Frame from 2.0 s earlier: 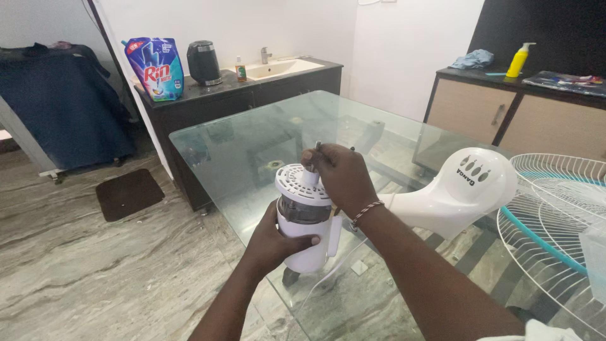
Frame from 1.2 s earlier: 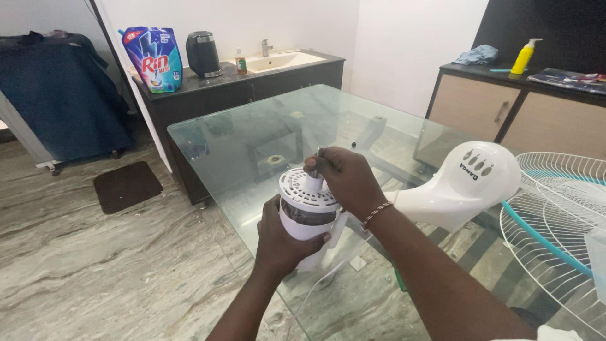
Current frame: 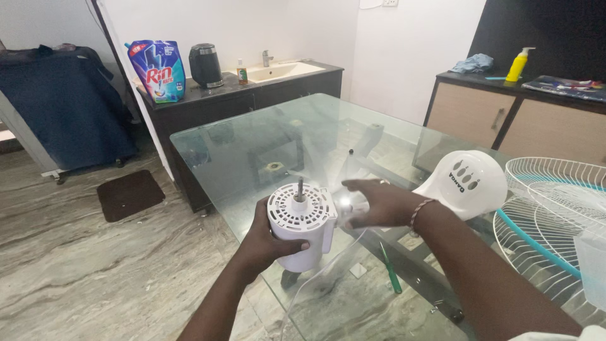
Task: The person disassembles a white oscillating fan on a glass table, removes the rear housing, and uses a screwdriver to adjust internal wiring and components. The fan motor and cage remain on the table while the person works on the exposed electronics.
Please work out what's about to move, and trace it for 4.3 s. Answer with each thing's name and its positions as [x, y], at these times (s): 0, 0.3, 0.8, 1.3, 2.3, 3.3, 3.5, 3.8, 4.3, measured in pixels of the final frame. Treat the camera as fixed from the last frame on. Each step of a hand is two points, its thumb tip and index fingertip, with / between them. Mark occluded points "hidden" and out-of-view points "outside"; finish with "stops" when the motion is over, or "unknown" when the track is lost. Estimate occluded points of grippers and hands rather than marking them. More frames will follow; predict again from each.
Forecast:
white fan body with motor and base: [398, 210] [410, 212] [394, 221] [392, 221] [391, 216] [389, 229] [388, 226] [387, 223] [390, 221]
left hand: [307, 247]/[279, 197] [296, 242]/[281, 191] [287, 215]/[248, 178] [280, 218]/[263, 180] [267, 169]/[265, 167] [284, 165]/[293, 169] [282, 160]/[288, 166] [299, 162]/[288, 164] [230, 141]/[273, 152]
right hand: [348, 227]/[346, 182] [340, 239]/[341, 206] [313, 227]/[327, 209] [321, 229]/[310, 184] [331, 221]/[314, 183] [295, 214]/[310, 199] [297, 212]/[308, 196] [294, 210]/[316, 208] [298, 217]/[315, 201]

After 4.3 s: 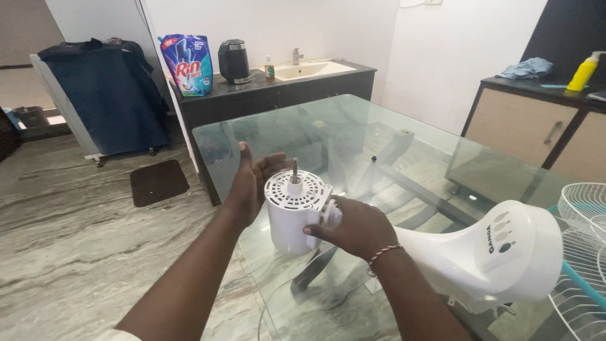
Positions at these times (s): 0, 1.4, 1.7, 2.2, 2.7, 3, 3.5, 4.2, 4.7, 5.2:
white fan body with motor and base: [412, 248] [396, 241] [390, 247] [391, 247] [388, 241] [387, 237] [386, 243] [361, 222] [328, 245] [302, 248]
left hand: [240, 144]/[286, 157] [260, 205]/[280, 205] [288, 219]/[267, 192] [308, 235]/[267, 198] [298, 240]/[264, 217] [297, 241]/[268, 217] [323, 252]/[270, 230] [299, 218]/[264, 192] [311, 249]/[298, 227] [295, 291]/[305, 235]
right hand: [305, 233]/[328, 215] [330, 280]/[347, 241] [335, 282]/[348, 244] [341, 284]/[348, 247] [342, 282]/[344, 249] [350, 314]/[347, 284] [471, 293]/[543, 299] [405, 254]/[424, 248] [336, 262]/[349, 255] [313, 300]/[307, 282]

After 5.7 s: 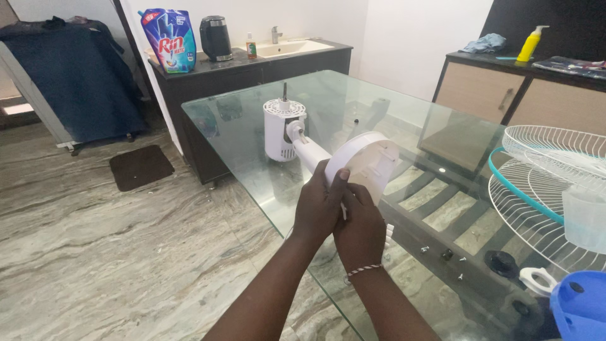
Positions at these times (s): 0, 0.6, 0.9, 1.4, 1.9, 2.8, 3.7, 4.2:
white fan body with motor and base: [320, 161] [318, 155] [321, 155] [321, 150] [324, 148] [320, 151] [316, 154] [312, 157]
wired push-button switch assembly: [388, 235] [388, 235] [373, 237] [354, 240] [352, 239] [356, 225] [340, 229] [347, 227]
left hand: [344, 169]/[341, 167] [338, 157]/[334, 162] [336, 148]/[331, 153] [331, 144]/[328, 149] [325, 150]/[324, 155] [301, 138]/[305, 133] [295, 143]/[299, 139] [297, 153]/[295, 145]
right hand: [339, 206]/[337, 190] [334, 225]/[336, 205] [355, 234]/[363, 211] [337, 237]/[365, 214] [332, 243]/[363, 214] [333, 232]/[366, 206] [327, 243]/[342, 215] [333, 238]/[350, 205]

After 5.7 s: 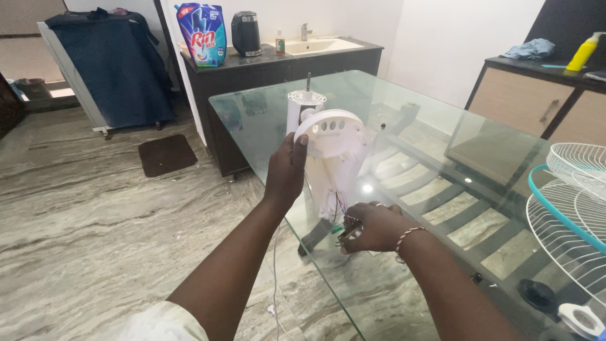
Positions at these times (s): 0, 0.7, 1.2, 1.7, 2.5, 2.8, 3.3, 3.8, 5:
white fan body with motor and base: [324, 147] [329, 151] [328, 147] [330, 148] [334, 145] [332, 145] [354, 150] [375, 151] [374, 152]
wired push-button switch assembly: [350, 230] [368, 204] [365, 188] [358, 173] [361, 168] [358, 165] [418, 160] hidden hidden
left hand: [304, 136]/[306, 137] [331, 160]/[327, 157] [331, 161]/[327, 157] [328, 161]/[328, 157] [345, 169]/[336, 159] [355, 174]/[340, 154] [404, 186]/[383, 164] [447, 185]/[424, 160] [449, 178]/[434, 136]
right hand: [344, 254]/[351, 230] [356, 205]/[365, 205] [355, 201]/[364, 184] [358, 181]/[384, 164] [361, 176]/[373, 164] [367, 171]/[383, 167] [428, 158]/[423, 152] [463, 149]/[466, 149] [463, 142]/[461, 141]

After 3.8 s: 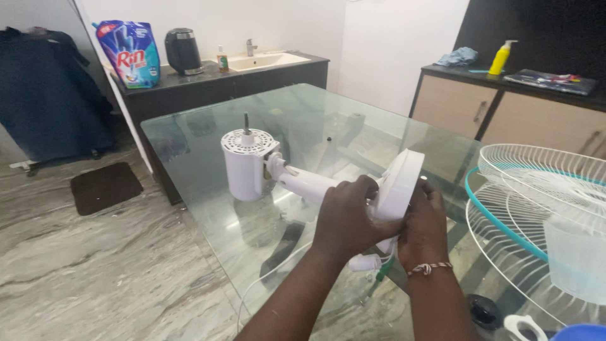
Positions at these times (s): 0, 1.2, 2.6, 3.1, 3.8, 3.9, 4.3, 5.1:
white fan body with motor and base: [320, 189] [323, 184] [289, 181] [282, 185] [286, 189] [284, 188] [287, 185] [291, 187]
wired push-button switch assembly: hidden hidden [354, 179] [343, 185] [325, 191] [323, 189] stops
left hand: [400, 223]/[373, 196] [402, 210]/[384, 162] [357, 191]/[355, 157] [343, 196]/[347, 169] [320, 207]/[323, 164] [319, 206]/[323, 166] [319, 202]/[328, 181] [317, 197]/[320, 170]
right hand: [412, 180]/[415, 176] [411, 170]/[410, 167] [345, 188]/[354, 182] [341, 195]/[351, 183] [329, 197]/[327, 183] [327, 198]/[325, 186] [325, 198]/[329, 184] [325, 196]/[327, 180]

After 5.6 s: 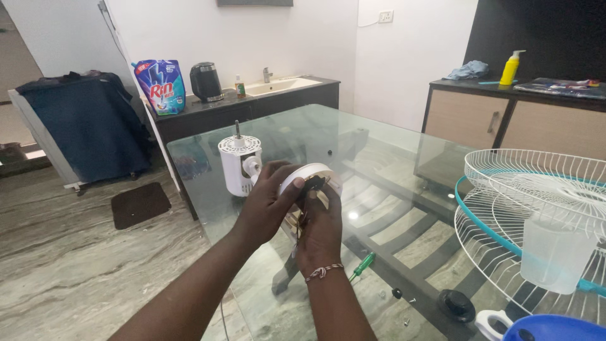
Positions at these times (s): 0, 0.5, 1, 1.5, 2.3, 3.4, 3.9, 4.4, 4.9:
wired push-button switch assembly: [313, 184] [310, 185] [308, 186] [314, 183] [316, 185] [305, 186] [305, 186] [303, 187] [297, 186]
left hand: [299, 180]/[302, 168] [294, 184]/[297, 175] [292, 192]/[290, 183] [300, 188]/[298, 179] [297, 185]/[304, 178] [287, 192]/[293, 177] [287, 191]/[291, 177] [296, 205]/[288, 182] [296, 190]/[278, 176]
right hand: [313, 193]/[318, 180] [312, 190]/[315, 179] [298, 188]/[310, 188] [308, 188]/[303, 182] [310, 189]/[305, 189] [297, 188]/[294, 190] [295, 188]/[292, 189] [291, 189]/[289, 189] [288, 191]/[284, 195]

